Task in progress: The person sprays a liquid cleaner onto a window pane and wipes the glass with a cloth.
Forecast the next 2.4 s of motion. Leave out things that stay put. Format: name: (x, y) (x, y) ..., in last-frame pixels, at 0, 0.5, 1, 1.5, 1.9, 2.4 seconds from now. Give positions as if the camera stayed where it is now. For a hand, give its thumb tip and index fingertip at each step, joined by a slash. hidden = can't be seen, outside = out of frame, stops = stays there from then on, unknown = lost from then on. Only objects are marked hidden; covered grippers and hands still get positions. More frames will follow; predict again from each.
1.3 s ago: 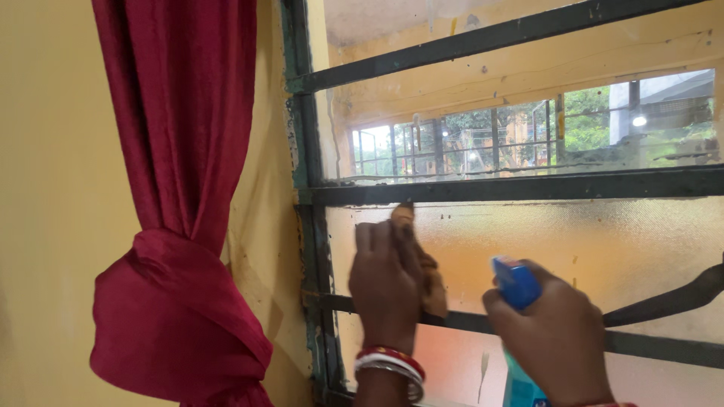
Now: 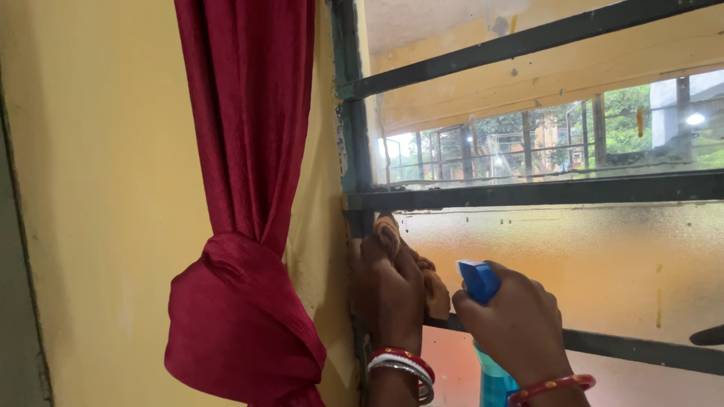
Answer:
brown cleaning cloth: (414, 265) (437, 253) (499, 264) (620, 264) (720, 244) outside
blue spray bottle: (492, 345) (507, 352) (590, 357) outside outside outside
left hand: (392, 233)/(385, 243) (431, 233)/(419, 233) (487, 238)/(476, 234) (606, 247)/(590, 234) (713, 260)/(701, 243) outside
right hand: (458, 290)/(477, 294) (461, 284)/(489, 295) (560, 285)/(571, 278) (673, 294)/(704, 289) outside outside

